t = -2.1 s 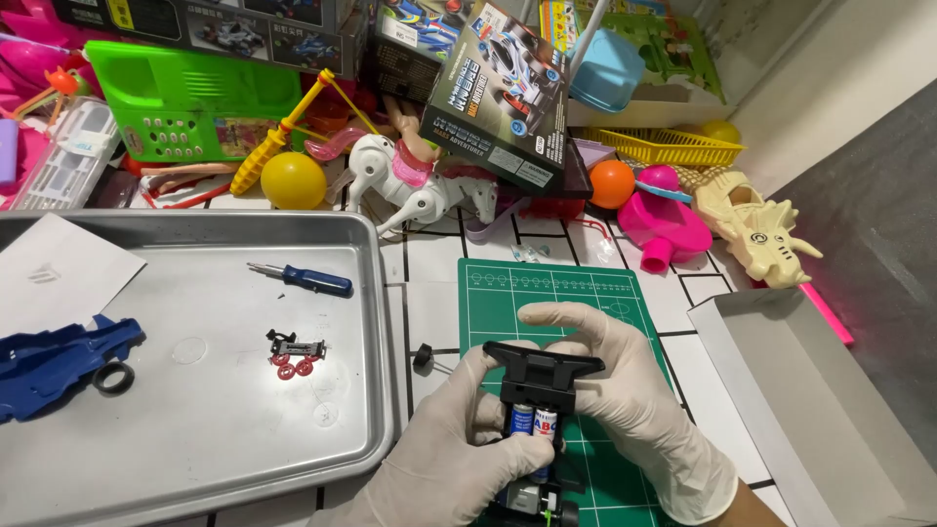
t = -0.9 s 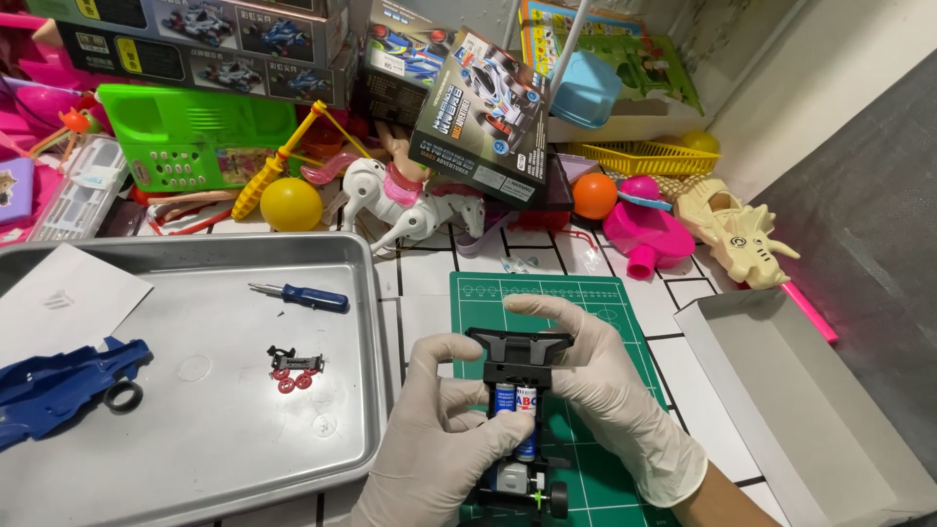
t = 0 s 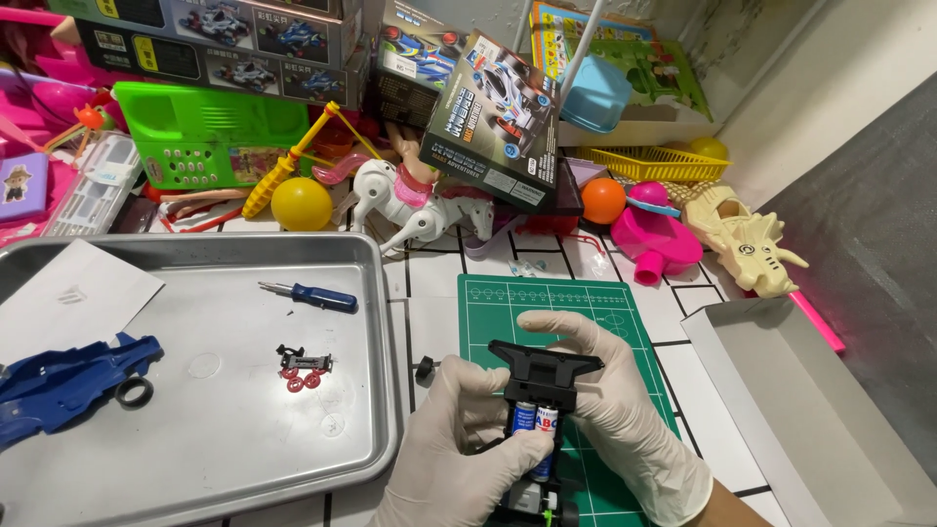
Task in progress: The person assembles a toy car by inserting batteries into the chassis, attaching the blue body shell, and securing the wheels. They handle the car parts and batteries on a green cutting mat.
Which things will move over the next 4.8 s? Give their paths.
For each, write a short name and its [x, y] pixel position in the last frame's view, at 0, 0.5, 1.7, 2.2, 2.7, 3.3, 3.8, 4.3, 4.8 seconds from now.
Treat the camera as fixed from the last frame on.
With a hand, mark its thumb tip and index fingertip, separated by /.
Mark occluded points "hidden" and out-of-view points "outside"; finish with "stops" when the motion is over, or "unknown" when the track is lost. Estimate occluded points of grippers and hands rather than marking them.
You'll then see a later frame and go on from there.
black toy car chassis: [534, 432] [535, 426] [545, 434] [544, 432] [546, 428] [529, 438] [497, 404] [474, 377] [478, 375]
blue AA battery: [523, 423] [524, 416] [533, 426] [532, 436] [532, 431] [519, 426] [484, 388] [456, 362] [463, 360]
blue and white ABC battery: [545, 427] [545, 420] [556, 434] [555, 437] [555, 433] [541, 429] [504, 384] [476, 355] [484, 354]
left hand: [545, 438]/[509, 394] [547, 429]/[508, 369] [556, 440]/[515, 394] [563, 456]/[516, 392] [559, 448]/[531, 392] [547, 444]/[513, 392] [516, 395]/[495, 346] [480, 361]/[464, 327] [487, 369]/[456, 316]
right hand: [530, 391]/[524, 324] [557, 388]/[512, 317] [547, 390]/[502, 323] [575, 389]/[501, 327] [579, 381]/[501, 327] [540, 391]/[501, 336] [556, 375]/[530, 395] [520, 437]/[509, 409] [518, 447]/[511, 416]

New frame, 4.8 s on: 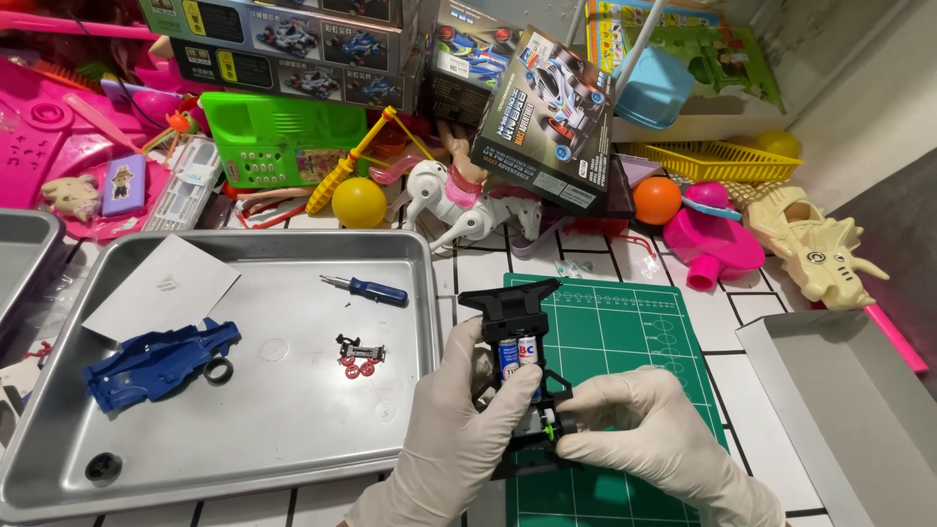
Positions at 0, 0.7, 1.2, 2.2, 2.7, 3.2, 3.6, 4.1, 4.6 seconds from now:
blue AA battery: [508, 360] [505, 356] [491, 345] [491, 348] [496, 353] [498, 353] [506, 357] [509, 361] [492, 347]
blue and white ABC battery: [529, 356] [523, 351] [511, 339] [512, 341] [515, 345] [516, 346] [524, 351] [527, 354] [512, 342]
left hand: [532, 371]/[502, 317] [528, 365]/[500, 313] [517, 348]/[498, 310] [517, 349]/[496, 317] [520, 363]/[481, 312] [522, 358]/[492, 311] [532, 366]/[499, 312] [536, 375]/[495, 318] [522, 349]/[496, 320]
right hand: [559, 446]/[552, 416] [559, 454]/[557, 406] [571, 429]/[570, 387] [557, 414]/[541, 410] [543, 437]/[538, 412] [546, 452]/[549, 406] [552, 453]/[552, 409] [558, 450]/[555, 411] [565, 424]/[553, 378]

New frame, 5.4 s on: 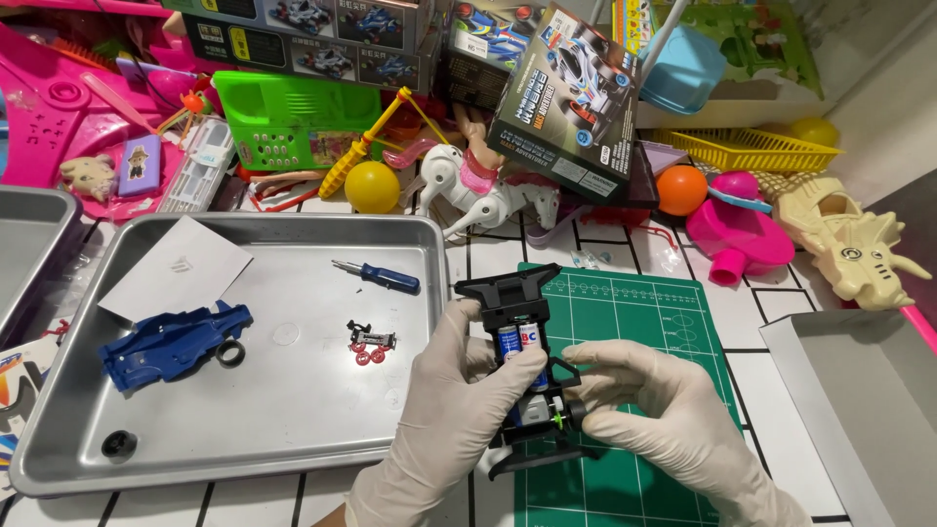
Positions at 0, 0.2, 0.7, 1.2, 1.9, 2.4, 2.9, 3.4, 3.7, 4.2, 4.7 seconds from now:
black toy car chassis: [526, 369] [533, 376] [561, 405] [563, 413] stops
blue AA battery: [511, 347] [520, 355] [551, 391] [555, 392] stops
blue and white ABC battery: [530, 341] [541, 352] [573, 389] [574, 394] [581, 397] stops
left hand: [540, 349]/[511, 309] [553, 360]/[543, 323] [581, 407]/[573, 365] [576, 406]/[579, 370] [580, 414]/[583, 388] [580, 414]/[582, 389] [580, 413]/[582, 382] [587, 423]/[582, 393] [586, 423]/[555, 407] [577, 413]/[580, 393] [580, 411]/[579, 389]
right hand: [583, 423]/[569, 355] [603, 390]/[582, 337] [576, 387]/[574, 372] [582, 382]/[578, 370] [575, 397]/[573, 371] stops

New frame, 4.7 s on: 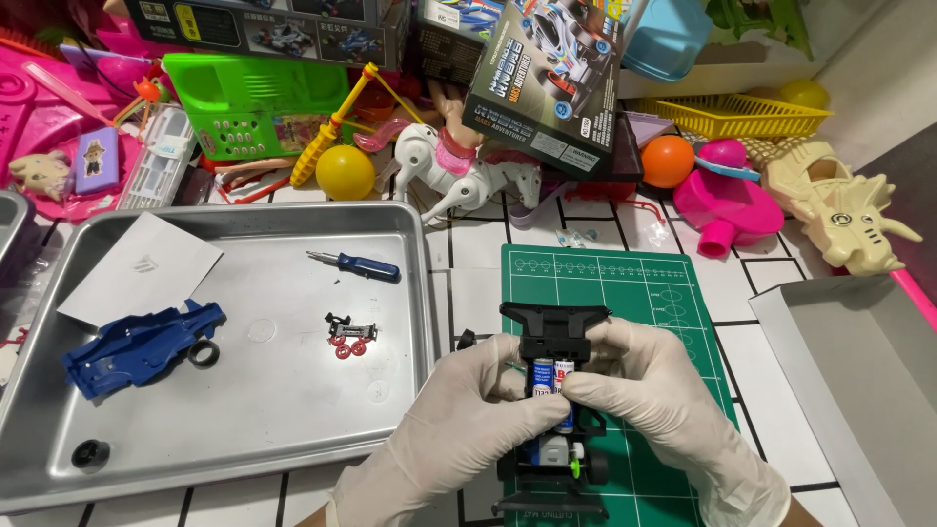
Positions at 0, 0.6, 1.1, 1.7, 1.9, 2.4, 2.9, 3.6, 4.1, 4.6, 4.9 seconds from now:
black toy car chassis: [552, 405] [548, 397] [553, 401] [567, 413] [549, 389] [519, 354] [541, 375] [526, 354] [518, 352] [567, 371] [561, 320]
blue AA battery: [543, 385] [536, 377] [544, 383] [557, 395] [536, 367] [508, 334] [538, 355] [527, 334] [532, 309] [369, 338] [203, 397]
blue and white ABC battery: [564, 386] [559, 379] [565, 383] [577, 395] [559, 366] [530, 327] [556, 348] [539, 340] hidden hidden hidden
left hand: [564, 398]/[564, 373] [559, 395]/[563, 358] [567, 404]/[537, 351] [582, 416]/[548, 363] [562, 383]/[528, 331] [530, 346]/[518, 299] [531, 362]/[547, 327] [516, 342]/[514, 307] [492, 311]/[487, 305] [502, 293]/[516, 266] [532, 298]/[528, 285]
right hand: [564, 383]/[559, 351] [581, 368]/[565, 342] [580, 354]/[552, 352] [597, 366]/[535, 338] [609, 347]/[561, 321] [578, 380]/[560, 330] [544, 392]/[542, 329] [597, 351]/[553, 334] [523, 350]/[523, 346] [338, 397]/[333, 393] [153, 451]/[193, 425]

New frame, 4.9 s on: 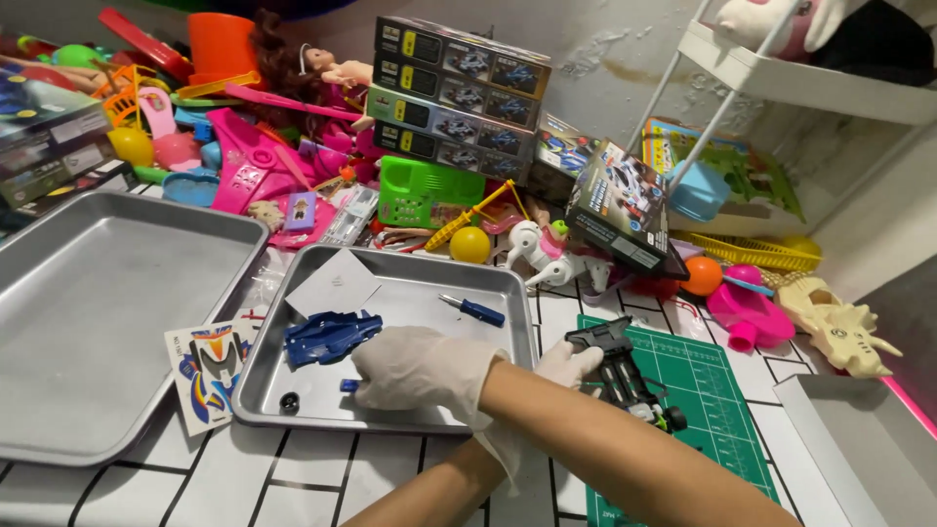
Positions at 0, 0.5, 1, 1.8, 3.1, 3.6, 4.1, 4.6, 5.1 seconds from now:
black toy car chassis: [624, 378] [592, 340] [454, 245] [632, 388] [626, 395] [615, 372] [617, 382] [613, 394] [618, 395]
black wheel with metal axle: [564, 369] [564, 369] [564, 369] [701, 340] [756, 370] [723, 364] [677, 369] [665, 375] [655, 383]
left hand: [603, 355]/[595, 348] [575, 321]/[567, 311] [449, 225]/[441, 221] [643, 360]/[637, 353] [644, 410]/[647, 395] [643, 386]/[634, 370] [627, 365]/[620, 353] [617, 374]/[597, 352] [620, 382]/[612, 372]
right hand: [360, 395]/[373, 391] [626, 283]/[607, 254] [614, 371]/[597, 348] [688, 349]/[680, 312] [776, 383]/[751, 371] [732, 382]/[719, 360] [680, 377]/[666, 352] [670, 390]/[659, 365] [660, 399]/[653, 372]

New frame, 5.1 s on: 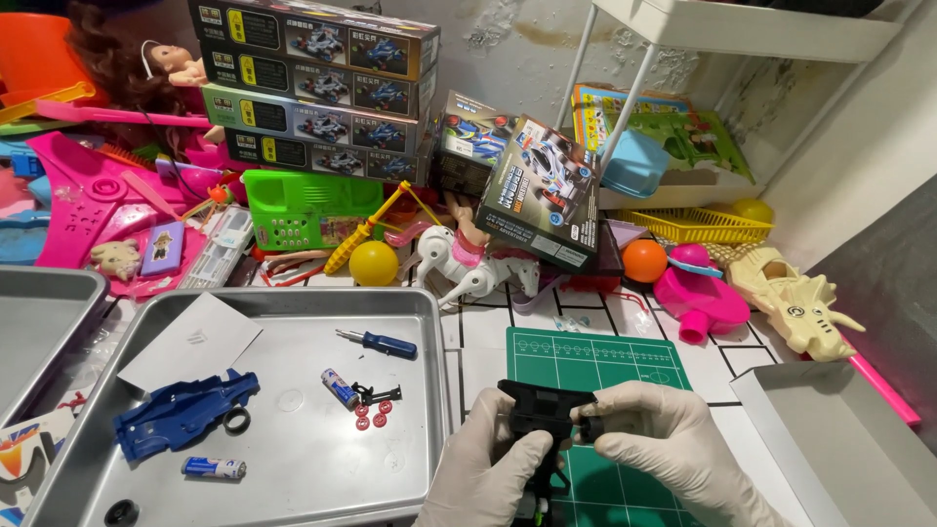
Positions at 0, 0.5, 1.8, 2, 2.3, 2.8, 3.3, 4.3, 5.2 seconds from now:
black toy car chassis: [542, 451] [544, 458] [543, 451] [543, 451] [544, 452] [545, 447] [534, 439] [496, 364] [542, 450]
black wheel with metal axle: [589, 426] [586, 429] [586, 429] [585, 430] [584, 429] [592, 425] [576, 404] [521, 324] [592, 427]
small black wheel: [122, 514] [122, 514] [122, 514] [122, 514] [122, 514] [122, 514] [122, 514] [120, 517] [614, 333]
left hand: [542, 435]/[535, 419] [548, 439]/[528, 432] [547, 432]/[528, 418] [547, 434]/[529, 419] [548, 432]/[534, 420] [549, 427]/[537, 422] [537, 400]/[520, 392] [495, 332]/[477, 329] [557, 419]/[545, 396]
right hand: [597, 444]/[589, 408] [594, 443]/[592, 412] [595, 448]/[594, 413] [593, 448]/[593, 409] [592, 446]/[593, 409] [598, 437]/[599, 407] [643, 374]/[621, 361] [149, 470]/[78, 523] [607, 355]/[613, 324]

